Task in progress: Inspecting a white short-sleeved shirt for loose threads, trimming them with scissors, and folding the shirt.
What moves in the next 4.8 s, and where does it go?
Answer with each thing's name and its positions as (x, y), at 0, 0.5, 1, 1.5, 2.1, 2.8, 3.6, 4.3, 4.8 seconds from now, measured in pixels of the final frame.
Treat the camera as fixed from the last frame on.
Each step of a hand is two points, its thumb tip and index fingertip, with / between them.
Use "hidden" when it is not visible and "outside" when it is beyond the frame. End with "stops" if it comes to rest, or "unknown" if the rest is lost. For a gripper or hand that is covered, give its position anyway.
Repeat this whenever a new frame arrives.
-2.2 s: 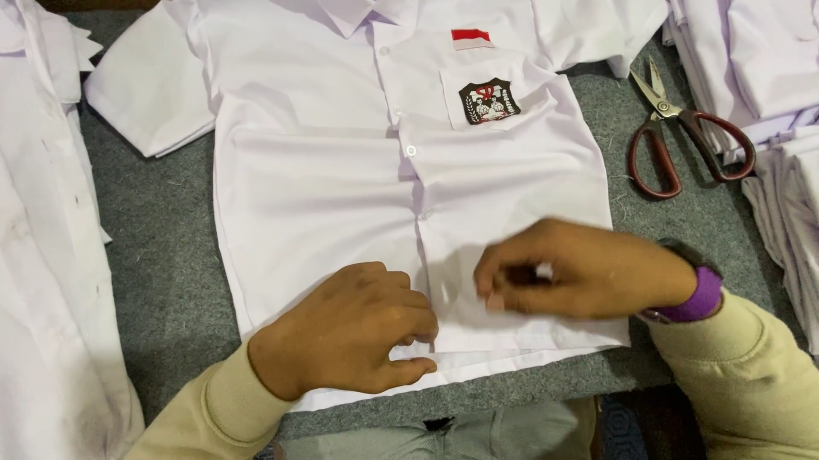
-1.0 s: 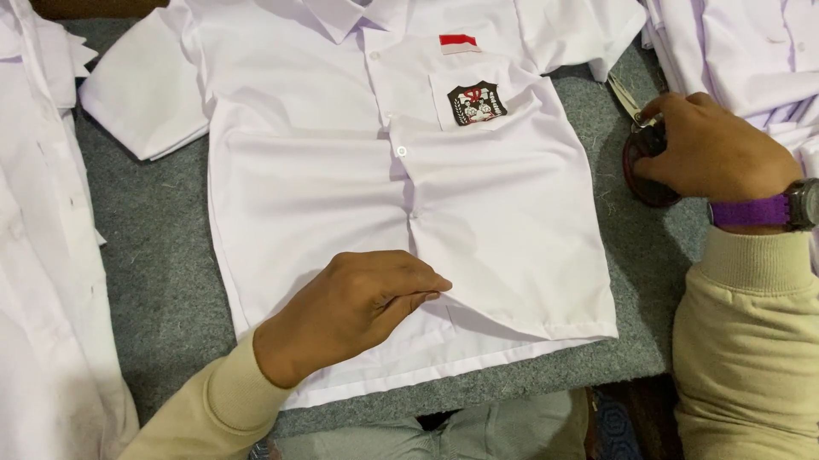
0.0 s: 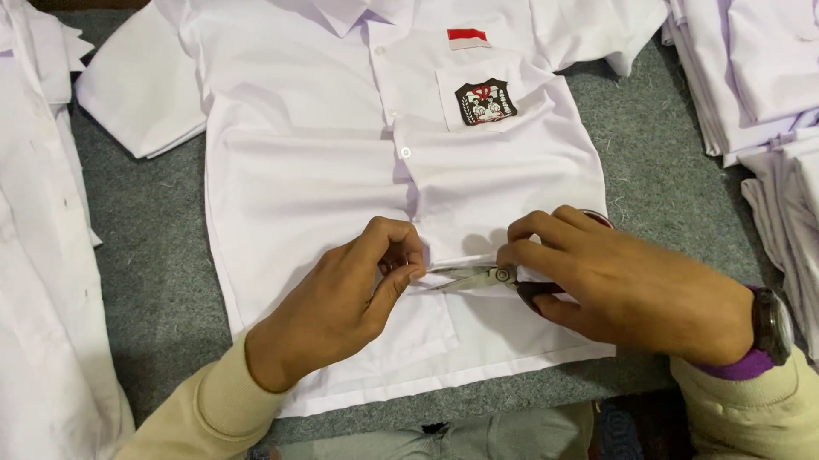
red-handled metal scissors: (522, 276) (526, 255) (495, 255) (484, 265) (476, 271) (467, 274) (620, 119) (655, 134) (680, 144)
left hand: (415, 270)/(412, 257) (404, 261)/(410, 255) (399, 262)/(406, 266) (393, 268)/(404, 270) (383, 274)/(403, 278) (391, 271)/(407, 279) (356, 224)/(361, 217) (423, 315)/(425, 267) (426, 349)/(415, 312)
right hand: (539, 307)/(497, 267) (540, 267)/(504, 242) (505, 271)/(468, 243) (493, 289)/(456, 252) (482, 296)/(449, 261) (475, 302)/(443, 263) (610, 157)/(621, 92) (580, 135)/(601, 100) (437, 282)/(444, 278)

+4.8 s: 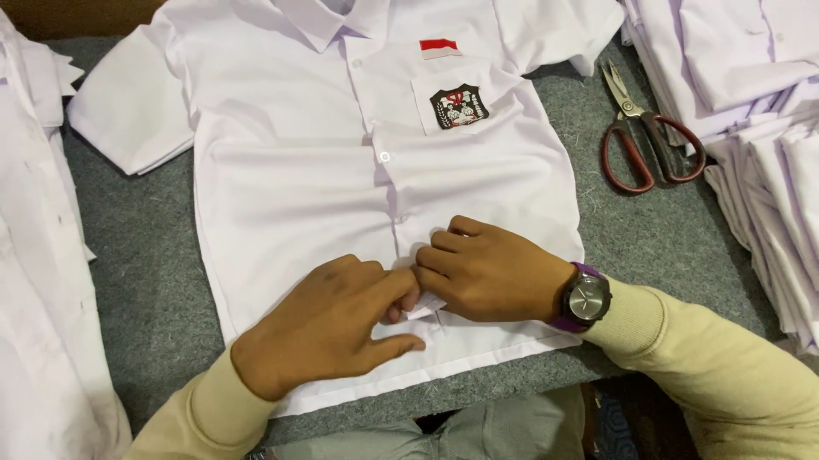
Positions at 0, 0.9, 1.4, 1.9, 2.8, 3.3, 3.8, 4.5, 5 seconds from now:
white short-sleeved shirt: (384, 185) (397, 193) (396, 194) (396, 202) (383, 196) (397, 226) (411, 257) (412, 262) (421, 194)
left hand: (419, 347)/(405, 312) (416, 437)/(407, 418) (220, 168)/(198, 131) (189, 61)/(156, 33) outside unknown
right hand: (426, 282)/(433, 277) (477, 395)/(468, 362) (534, 36)/(549, 19) (477, 14)/outside unknown

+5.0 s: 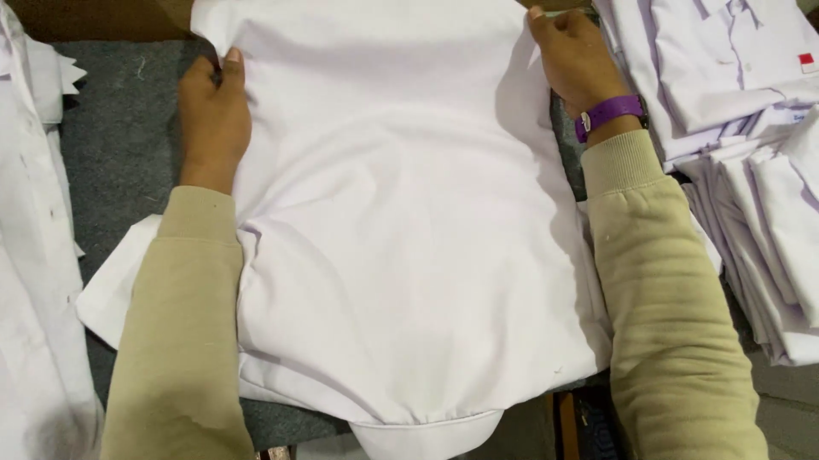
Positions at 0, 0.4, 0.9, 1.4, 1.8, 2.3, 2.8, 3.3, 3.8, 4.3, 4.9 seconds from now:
white short-sleeved shirt: (409, 217) (404, 210) (397, 201) (389, 203) (389, 210) (389, 207) (399, 213) (395, 216) (399, 219) stops

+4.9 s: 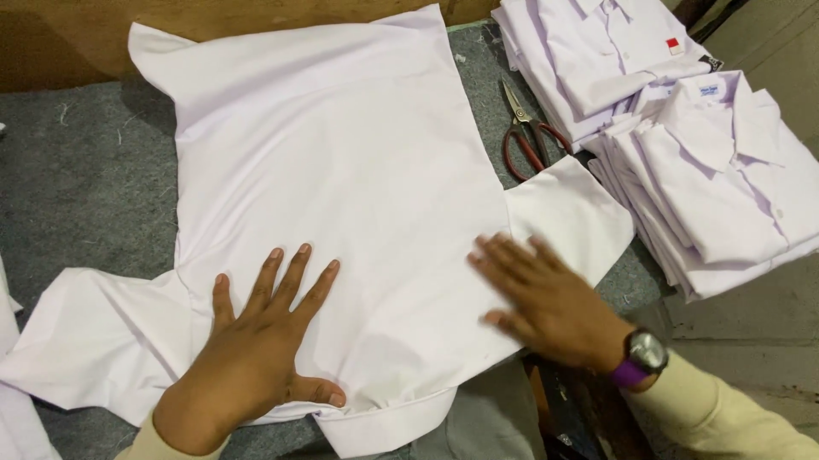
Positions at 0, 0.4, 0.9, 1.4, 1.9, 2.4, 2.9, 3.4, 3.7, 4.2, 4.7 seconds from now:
left hand: (342, 405)/(333, 265) (340, 404)/(331, 264) (339, 399)/(332, 265) outside/(345, 456) (319, 439)/(334, 428) (336, 439)/(330, 407) (284, 416)/(306, 436) outside outside (480, 414)/(477, 411) (21, 344)/(33, 314)
right hand: (488, 313)/(477, 250) (514, 352)/(509, 277) (538, 345)/(563, 271) (465, 426)/(440, 427) (441, 412)/(408, 409) (455, 404)/(447, 365) (451, 393)/(450, 367) outside outside/(426, 458) outside/(421, 446) outside/(420, 452)

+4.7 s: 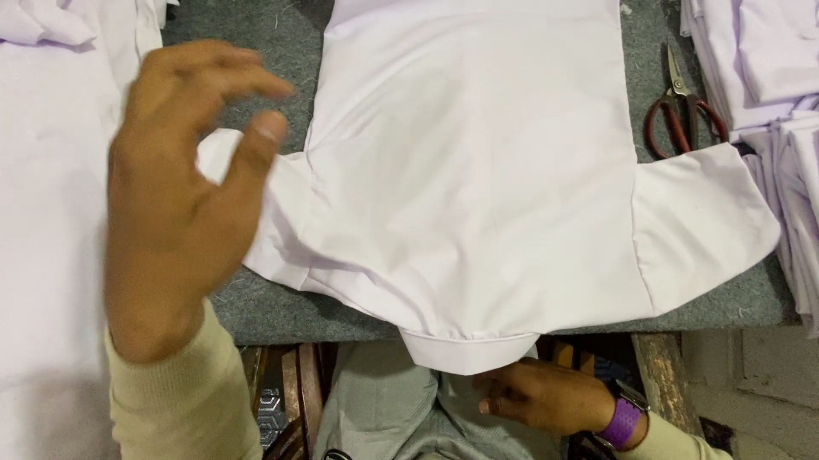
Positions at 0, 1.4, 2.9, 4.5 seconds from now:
white short-sleeved shirt: (473, 166) (476, 158) (461, 177) (507, 122)
left hand: (266, 145)/(276, 124) (296, 217)/(250, 171) (457, 387)/(482, 371) outside
right hand: (482, 410)/(480, 393) (487, 417)/(477, 394) (687, 357)/(691, 340) outside/(809, 153)

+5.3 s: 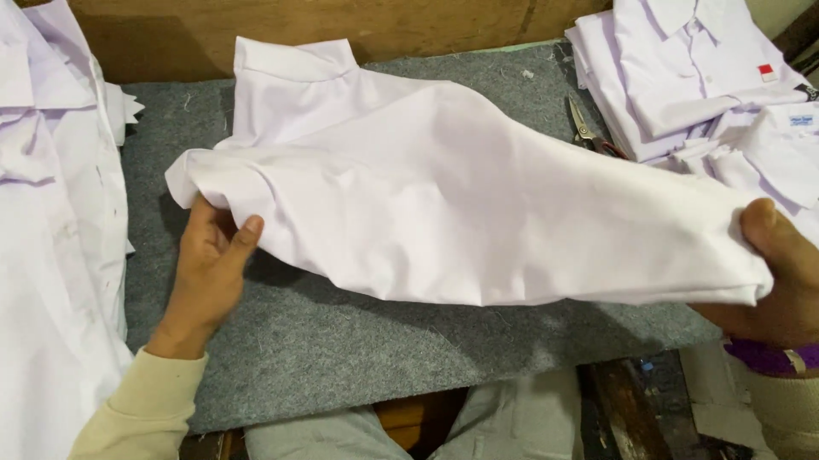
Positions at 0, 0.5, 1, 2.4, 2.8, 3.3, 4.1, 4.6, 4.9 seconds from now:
white short-sleeved shirt: (435, 198) (403, 184) (375, 171) (393, 227) (386, 232) (395, 239) (397, 230) stops

